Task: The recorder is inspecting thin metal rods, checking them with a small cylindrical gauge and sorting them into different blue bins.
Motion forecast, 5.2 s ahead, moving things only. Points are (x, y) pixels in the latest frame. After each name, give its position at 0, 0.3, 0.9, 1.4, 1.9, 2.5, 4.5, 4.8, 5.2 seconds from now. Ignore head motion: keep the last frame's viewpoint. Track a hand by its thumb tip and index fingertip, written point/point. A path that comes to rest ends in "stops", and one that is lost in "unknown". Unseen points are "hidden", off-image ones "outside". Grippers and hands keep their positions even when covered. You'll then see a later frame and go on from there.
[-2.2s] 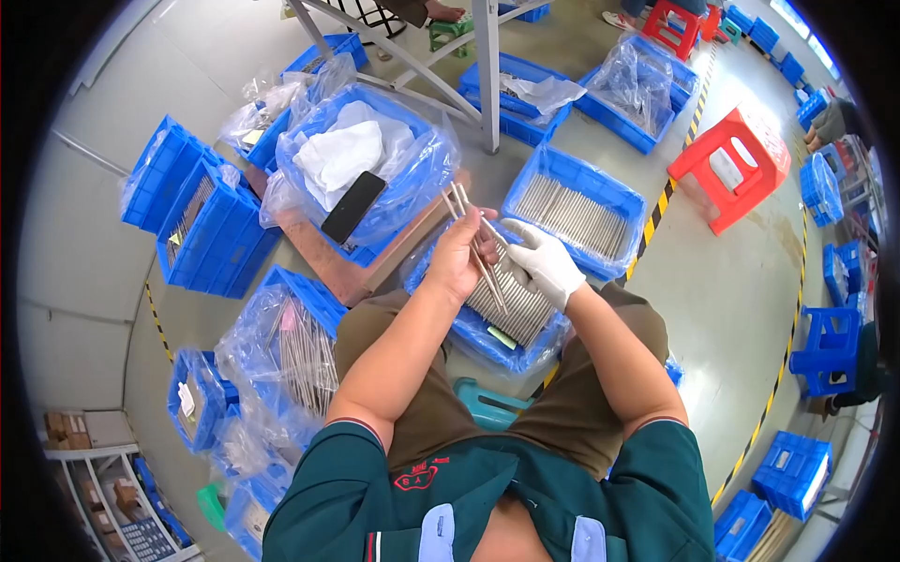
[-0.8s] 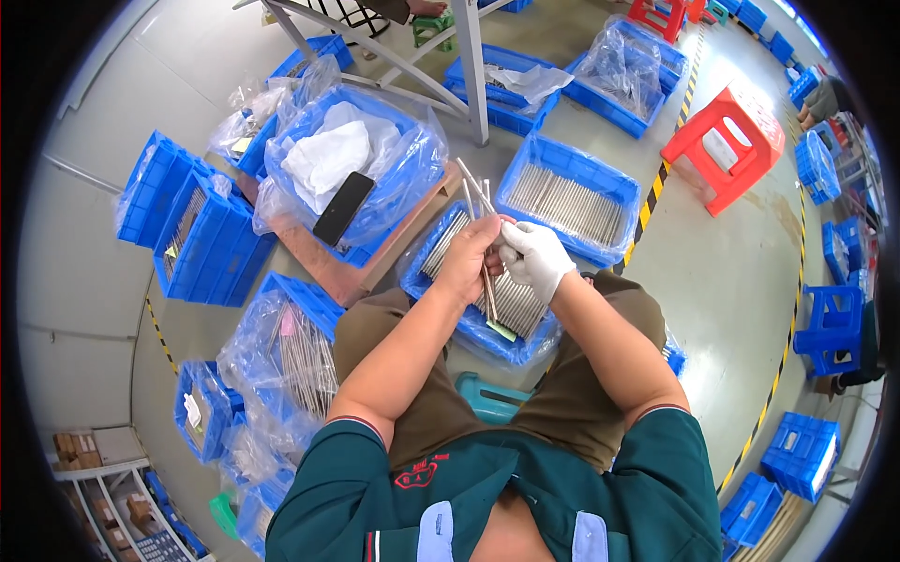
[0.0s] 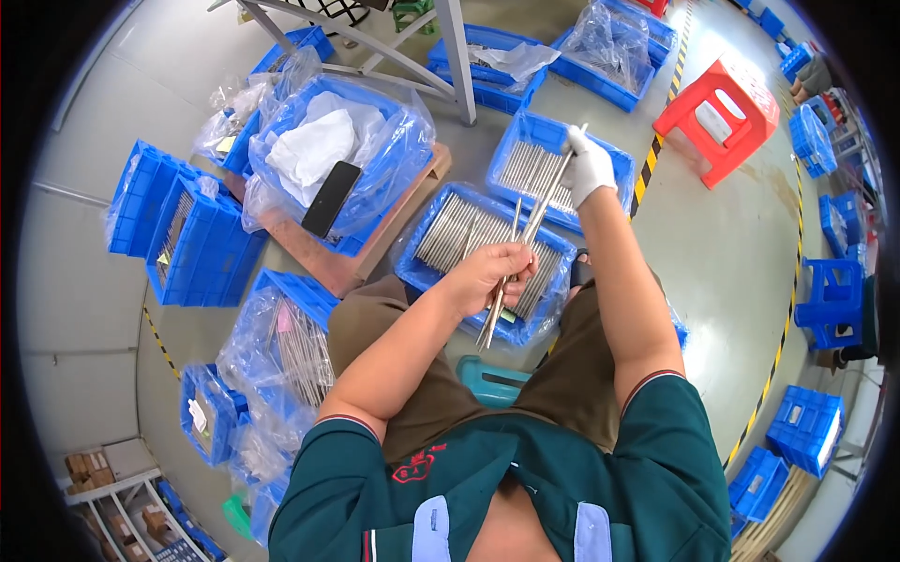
small cylindrical metal gauge: hidden hidden (515, 241) (488, 220) (470, 212) (475, 216) (331, 211) (336, 208) hidden
bunch of thin metal rods: (512, 264) (487, 250) (542, 227) (640, 197) (600, 215) (604, 207) hidden hidden hidden
left hand: (527, 250)/(531, 270) (485, 221)/(500, 242) (504, 227)/(517, 242) (485, 212)/(495, 228) (466, 201)/(480, 223) (470, 207)/(485, 227) (308, 212)/(340, 210) (322, 204)/(351, 206) (354, 184)/(379, 191)
right hand: (572, 127)/(568, 149) (508, 183)/(511, 205) (544, 175)/(539, 188) (636, 162)/(636, 172) (602, 199)/(606, 202) (598, 216)/(600, 219) (486, 249)/(490, 247) (490, 254)/(492, 257) (485, 234)/(487, 242)

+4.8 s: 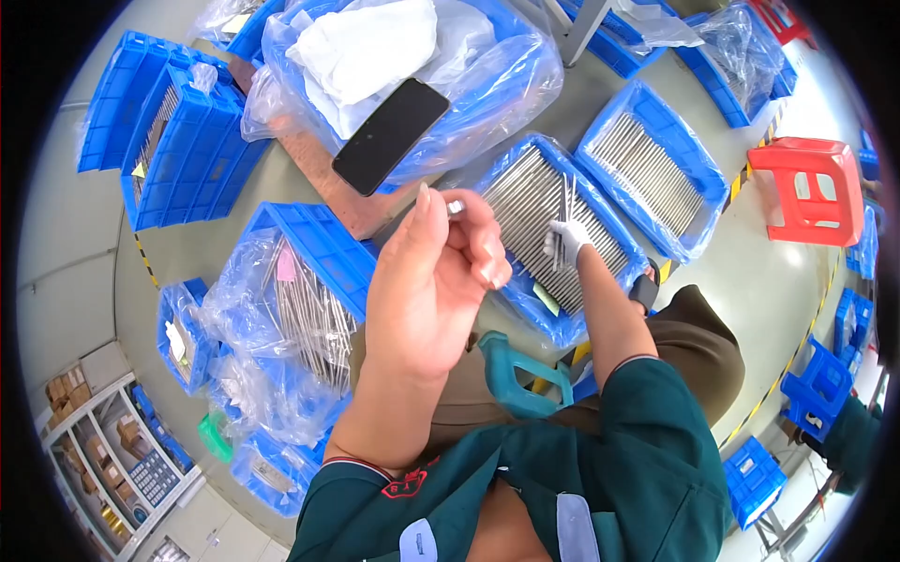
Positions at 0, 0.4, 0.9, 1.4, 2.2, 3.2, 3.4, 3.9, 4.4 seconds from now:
bunch of thin metal rods: (565, 225) (598, 220) (684, 277) (701, 263) (741, 273) (713, 255) (706, 251) (672, 264) (681, 257)
left hand: (425, 188)/(488, 214) (489, 155)/(525, 178) (603, 182)/(629, 202) (664, 230)/(674, 244) (681, 273)/(679, 308) (682, 330)/(671, 338) (678, 326)/(665, 332) (594, 154)/(618, 172) (654, 219)/(664, 228)
right hand: (561, 225)/(561, 229) (583, 224)/(582, 234) (666, 298)/(661, 291) (684, 276)/(677, 265) (731, 261)/(723, 272) (679, 247)/(675, 253) (678, 250)/(670, 253) (662, 278)/(655, 274) (673, 267)/(663, 244)

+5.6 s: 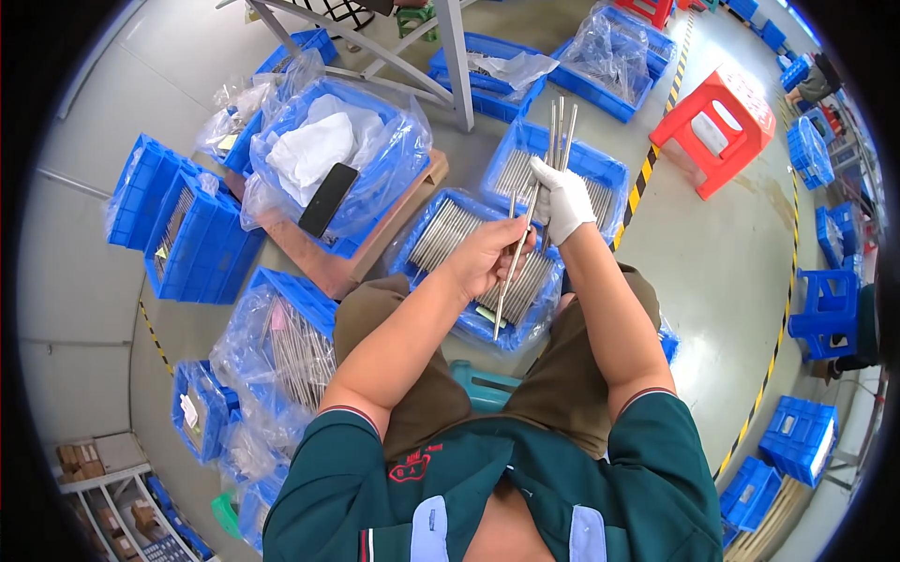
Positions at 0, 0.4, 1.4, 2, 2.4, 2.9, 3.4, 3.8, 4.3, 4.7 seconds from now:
bunch of thin metal rods: (551, 180) (604, 159) (488, 219) (498, 219) (496, 219) (513, 235) (503, 242) (481, 235) (464, 222) (467, 224)
left hand: (523, 219)/(529, 243) (510, 236)/(516, 262) (432, 175)/(453, 183) (477, 191)/(495, 195) (484, 198)/(498, 208) (511, 223)/(520, 245) (491, 214)/(508, 236) (476, 202)/(491, 217) (438, 176)/(459, 183) (450, 182)/(470, 187)
right hand: (535, 161)/(540, 181) (593, 133)/(591, 154) (512, 215)/(512, 226) (499, 209)/(491, 198) (499, 206)/(490, 199) (516, 170)/(518, 184) (505, 178)/(510, 197) (496, 191)/(505, 212) (502, 222)/(498, 225) (499, 218)/(489, 213)

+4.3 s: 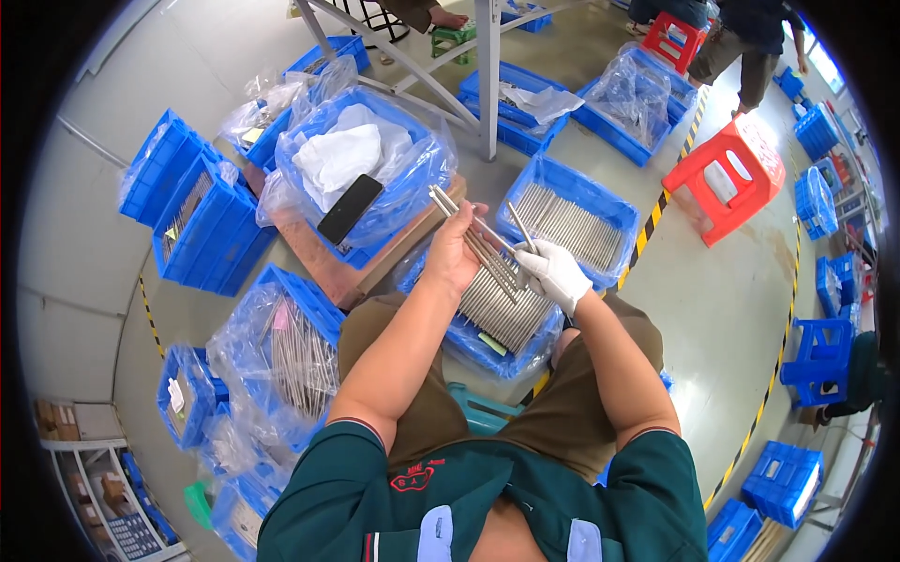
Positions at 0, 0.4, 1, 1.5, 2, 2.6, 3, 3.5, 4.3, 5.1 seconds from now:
bunch of thin metal rods: (482, 249) (486, 250) (506, 279) (510, 285) (521, 288) (525, 293) (515, 280) (480, 260) (500, 263) (500, 263)
left hand: (464, 201)/(481, 211) (474, 209)/(492, 215) (506, 232)/(513, 254) (520, 248)/(527, 264) (528, 254)/(534, 276) (539, 271)/(538, 294) (514, 249)/(522, 273) (478, 216)/(490, 232) (501, 226)/(517, 237) (502, 225)/(516, 235)
right hand: (519, 252)/(514, 255) (517, 249)/(507, 242) (521, 217)/(522, 236) (524, 214)/(525, 233) (553, 192)/(552, 207) (603, 174)/(594, 190) (537, 195)/(534, 214) (527, 229)/(521, 230) (514, 244)/(511, 219) (509, 238)/(504, 255)

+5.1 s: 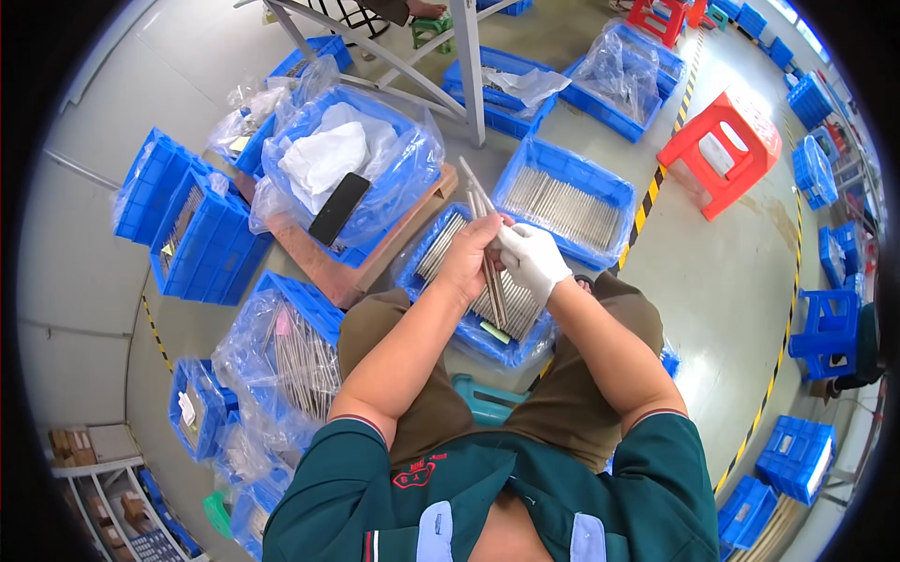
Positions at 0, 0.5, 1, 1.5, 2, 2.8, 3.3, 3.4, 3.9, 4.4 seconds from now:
small cylindrical metal gauge: hidden hidden hidden (524, 260) (487, 245) (486, 237) (484, 239) (485, 240) (466, 231) (376, 215)
bunch of thin metal rods: (489, 253) (499, 273) (502, 271) (541, 251) (625, 206) (604, 227) (603, 226) (603, 226) (603, 226) hidden
left hand: (492, 213)/(508, 222) (516, 244)/(521, 259) (504, 238)/(517, 255) (520, 246)/(530, 261) (484, 237)/(494, 252) (483, 229)/(494, 249) (480, 231)/(492, 249) (480, 232)/(492, 250) (459, 221)/(473, 239) (360, 213)/(384, 219)
right hand: (500, 225)/(497, 243) (517, 185)/(514, 207) (523, 197)/(524, 219) (539, 205)/(537, 222) (623, 188)/(621, 195) (607, 224)/(606, 229) (601, 230)/(600, 233) (602, 230)/(600, 233) (593, 192)/(596, 193) (483, 269)/(489, 268)

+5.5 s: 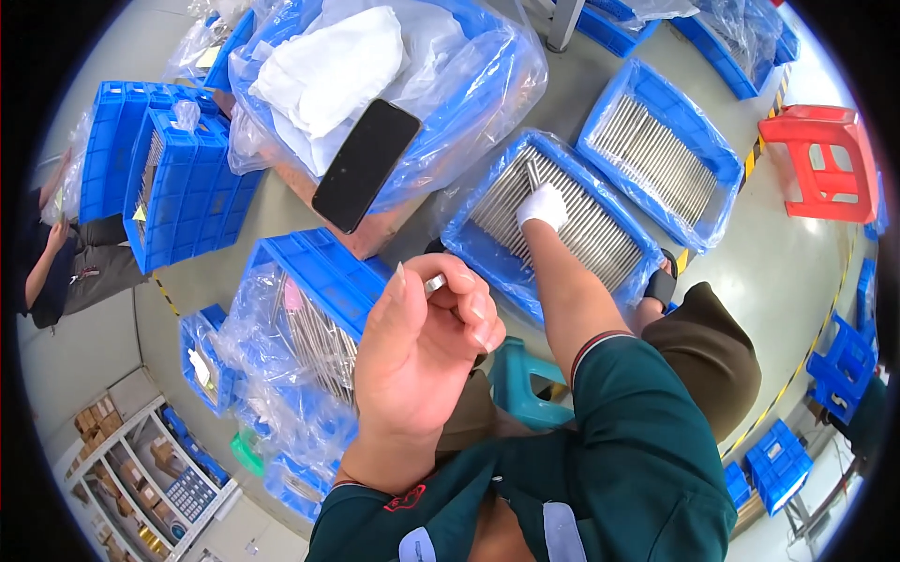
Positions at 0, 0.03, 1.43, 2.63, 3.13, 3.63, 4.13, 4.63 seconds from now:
small cylindrical metal gauge: (433, 284) (432, 281) hidden hidden hidden (660, 333) hidden hidden
bunch of thin metal rods: (539, 201) (537, 201) (708, 284) (719, 292) (772, 296) (814, 298) (710, 283) (679, 284)
left hand: (384, 269)/(456, 285) (384, 269)/(455, 285) (607, 197)/(631, 219) (684, 281)/(695, 280) (692, 332)/(686, 348) (658, 324)/(657, 340) (682, 373)/(671, 376) (561, 178)/(593, 194)
right hand: (541, 198)/(543, 197) (540, 198)/(540, 199) (680, 306)/(681, 311) (697, 319)/(688, 295) (759, 288)/(743, 295) (807, 251)/(797, 271) (674, 294)/(668, 271) (668, 310)/(666, 297)

